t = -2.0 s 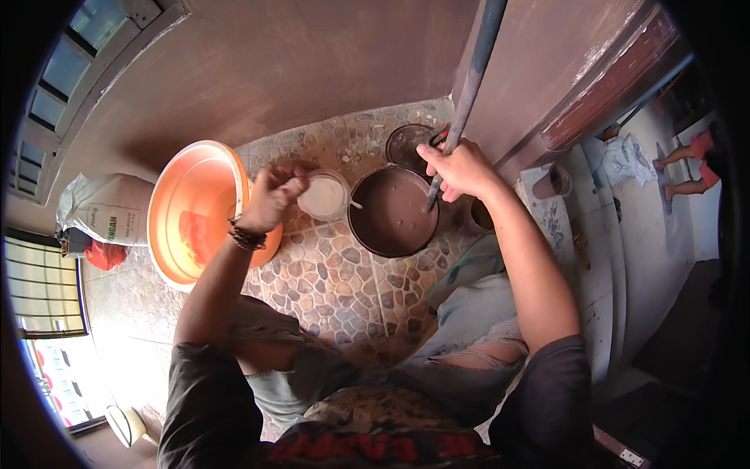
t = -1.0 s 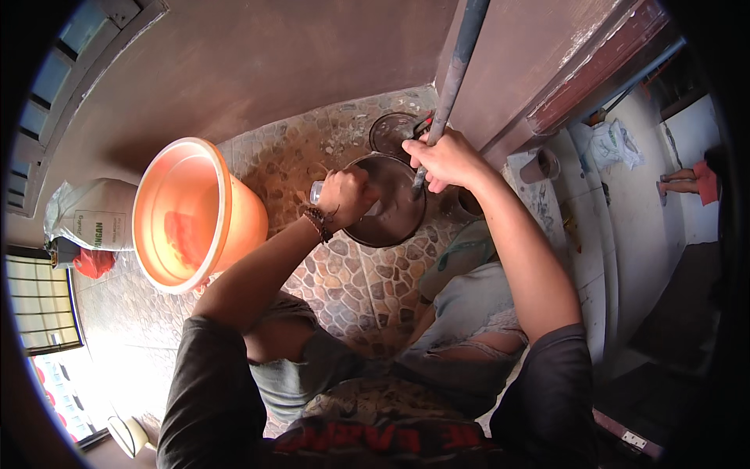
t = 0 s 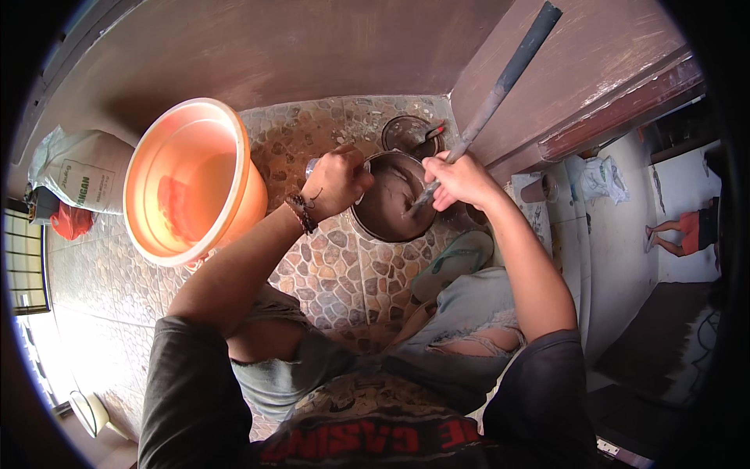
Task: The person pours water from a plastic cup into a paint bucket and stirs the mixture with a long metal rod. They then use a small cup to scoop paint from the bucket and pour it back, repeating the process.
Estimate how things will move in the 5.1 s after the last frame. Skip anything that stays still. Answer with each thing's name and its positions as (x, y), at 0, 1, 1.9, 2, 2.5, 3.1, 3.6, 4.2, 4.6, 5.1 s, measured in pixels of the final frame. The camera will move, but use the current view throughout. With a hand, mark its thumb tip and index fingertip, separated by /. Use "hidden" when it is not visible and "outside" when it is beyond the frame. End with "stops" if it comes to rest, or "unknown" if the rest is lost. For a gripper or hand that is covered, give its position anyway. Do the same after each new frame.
long metal rod: (480, 120) (467, 104) (494, 109) (480, 112) (471, 121) (481, 111) (480, 106) (473, 108) (481, 107) (473, 101)
clear plastic cup: (328, 174) (325, 163) (321, 150) (320, 145) (281, 118) (187, 144) (198, 152) (205, 156) stops
left hand: (360, 174)/(357, 169) (324, 155)/(317, 151) (314, 139)/(309, 132) (310, 135)/(306, 128) (255, 108)/(263, 106) (171, 138)/(175, 148) (184, 144)/(185, 153) (192, 146)/(193, 156) stops
right hand: (428, 162)/(431, 182) (416, 142)/(425, 161) (430, 140)/(436, 160) (413, 156)/(420, 175) (407, 161)/(412, 181) (417, 137)/(419, 157) (410, 136)/(415, 156) (416, 157)/(425, 175) (416, 146)/(423, 164) (412, 142)/(420, 160)

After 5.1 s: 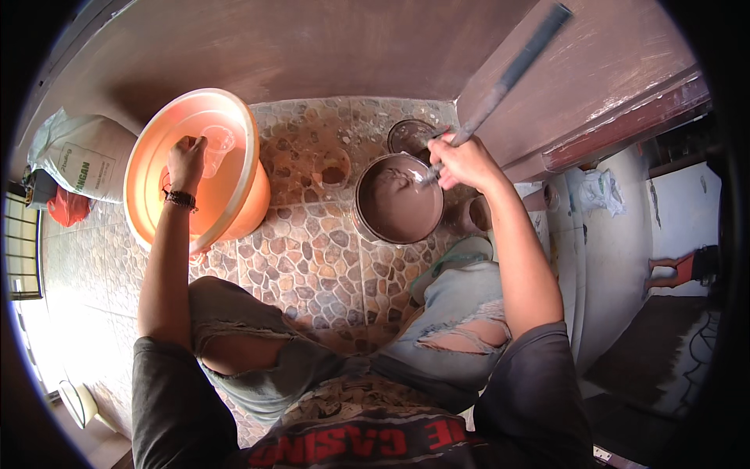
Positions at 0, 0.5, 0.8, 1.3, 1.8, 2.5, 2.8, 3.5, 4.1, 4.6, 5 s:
long metal rod: (485, 109) (465, 112) (479, 123) (479, 115) (479, 113) (532, 177) (530, 179) (527, 174) (499, 158) (501, 121) (500, 125)
clear plastic cup: (214, 149) (215, 150) (217, 148) (221, 144) (225, 143) (218, 138) (223, 139) (223, 144) (216, 163) (222, 170) (219, 175)
left hand: (203, 138)/(202, 148) (203, 139)/(201, 149) (205, 138)/(203, 147) (210, 135)/(208, 144) (212, 135)/(210, 143) (205, 131)/(203, 139) (209, 129)/(207, 139) (211, 130)/(207, 139) (209, 157)/(205, 158) (213, 165)/(208, 168) (214, 172)/(208, 173)
right hand: (423, 145)/(429, 164) (420, 154)/(426, 171) (409, 145)/(411, 161) (411, 139)/(416, 158) (420, 151)/(425, 168) (552, 136)/(542, 164) (578, 139)/(564, 165) (574, 133)/(563, 161) (470, 135)/(473, 162) (444, 131)/(447, 153) (455, 135)/(454, 150)

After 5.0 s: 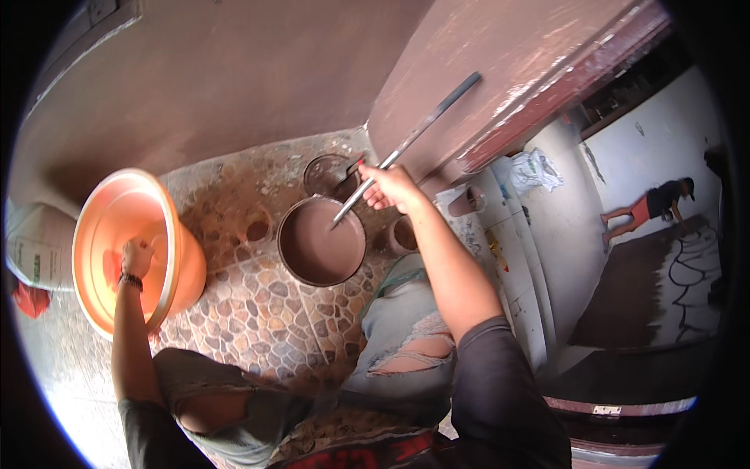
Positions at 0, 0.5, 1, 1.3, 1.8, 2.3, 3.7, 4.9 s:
long metal rod: (404, 144) (413, 150) (410, 156) (410, 153) (425, 158) (400, 181) (403, 175) (433, 204)
left hand: (151, 248)/(146, 250) (150, 247)/(145, 250) (152, 250)/(149, 252) (153, 251)/(150, 252) (155, 250)/(153, 252) (156, 244)/(154, 249) (157, 240)/(153, 245) (204, 189)/(193, 198)
right hand: (361, 167)/(365, 180) (371, 176)/(375, 183) (375, 172)/(379, 178) (372, 171)/(375, 175) (392, 181)/(390, 175) (395, 175)/(397, 172) (391, 178)/(393, 175) (458, 187)/(461, 184)

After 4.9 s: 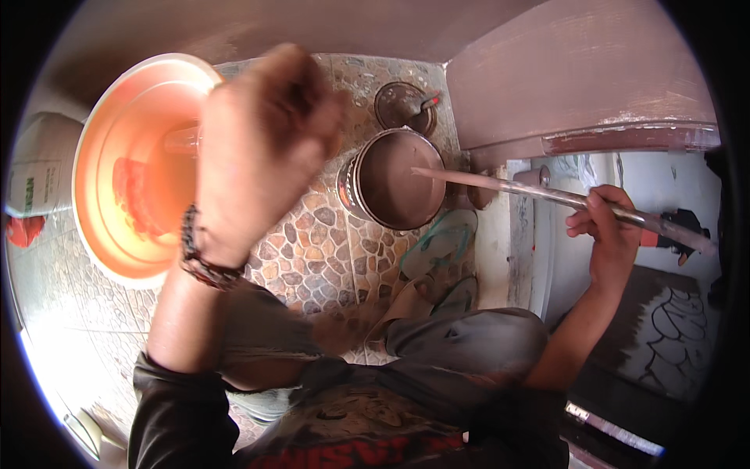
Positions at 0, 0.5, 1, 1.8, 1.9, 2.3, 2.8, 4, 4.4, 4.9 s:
long metal rod: (562, 197) (568, 229) (570, 215) (568, 230) (567, 228) (557, 222) (556, 221) (558, 222) (558, 223) (579, 235)
left hand: (337, 97)/(314, 106) (417, 109)/(401, 108) (337, 161)/(307, 163) (432, 329)/(435, 292) (428, 334)/(434, 293) (425, 332)/(432, 287) (424, 331)/(418, 302) (422, 332)/(417, 303) (424, 332)/(418, 303) (450, 261)/(436, 224)
right hand: (594, 196)/(591, 191) (595, 228)/(588, 227) (580, 199)/(569, 203) (578, 218)/(565, 217) (578, 216)/(564, 215) (577, 213)/(567, 210) (581, 212)/(568, 211) (591, 220)/(580, 216) (593, 222)/(582, 219) (595, 226)/(582, 223)

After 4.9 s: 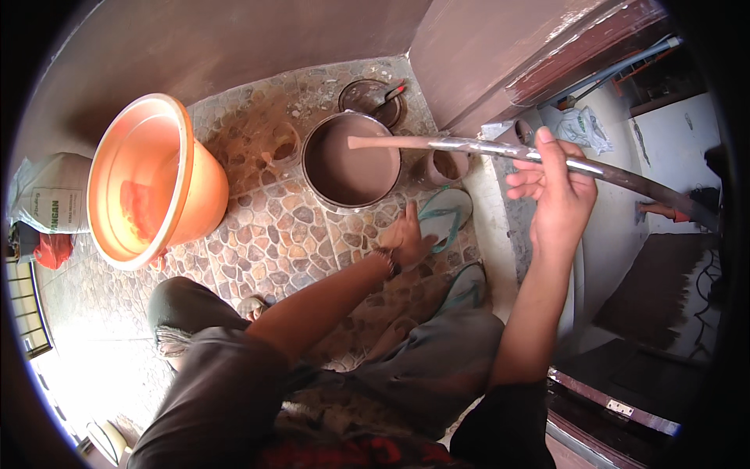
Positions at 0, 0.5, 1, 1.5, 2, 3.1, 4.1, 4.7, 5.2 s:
long metal rod: (533, 154) (574, 181) (551, 172) (497, 168) (508, 165) (421, 116) (577, 97) (537, 68) (536, 88)
paint-stained plastic jar: (446, 165) (445, 162) (422, 226) (332, 261) (294, 198) (291, 192) (465, 162) (449, 164) (451, 165)
left hand: (431, 241)/(410, 205) (448, 190)/(417, 148) (433, 249)/(407, 207) (342, 278)/(313, 226) (289, 227)/(266, 182) (298, 224)/(273, 170) (470, 190)/(449, 153) (450, 189)/(433, 156) (450, 192)/(433, 154)
right hand: (547, 131)/(537, 139) (559, 169)/(548, 176) (549, 153)/(540, 160) (522, 138)/(516, 149) (531, 132)/(522, 145) (433, 96)/(438, 108) (525, 103)/(531, 109) (494, 95)/(500, 105) (550, 117)/(551, 120)

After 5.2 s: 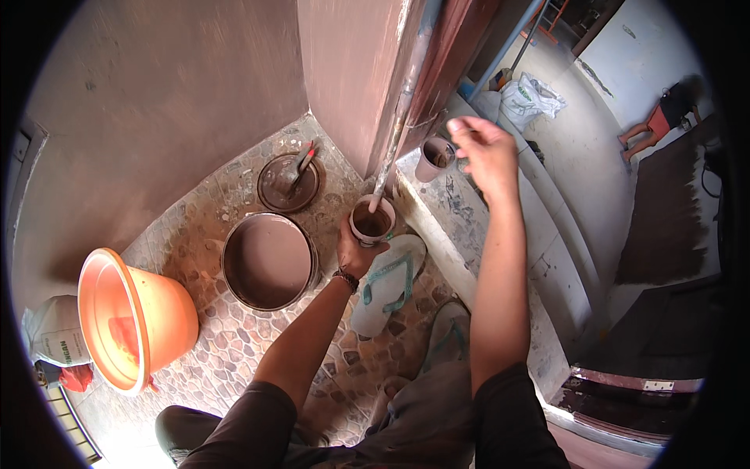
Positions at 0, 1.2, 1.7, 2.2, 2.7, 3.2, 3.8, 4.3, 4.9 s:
small paint-stained cup: (434, 158) (442, 149) (321, 192) (326, 228) (353, 205) (417, 205) (483, 231) (472, 232) (405, 216)
flip-flop with green straps: (387, 285) (387, 285) (387, 285) (387, 285) (387, 285) (387, 285) (393, 286) (413, 317) (385, 349)
left hand: (388, 245)/(357, 212) (392, 452)/(387, 432) outside/(382, 438) outside/(371, 438) (324, 370)/(326, 363) (247, 273)/(264, 273) (376, 292)/(371, 277) (395, 327)/(393, 312) (241, 282)/(252, 278)
right hand: (448, 126)/(457, 125) (457, 149)/(462, 139) (295, 199)/(312, 189) (303, 240)/(320, 229) (334, 229)/(357, 215) (435, 238)/(452, 223) (506, 256)/(519, 244) (486, 249)/(498, 239) (414, 227)/(428, 219)

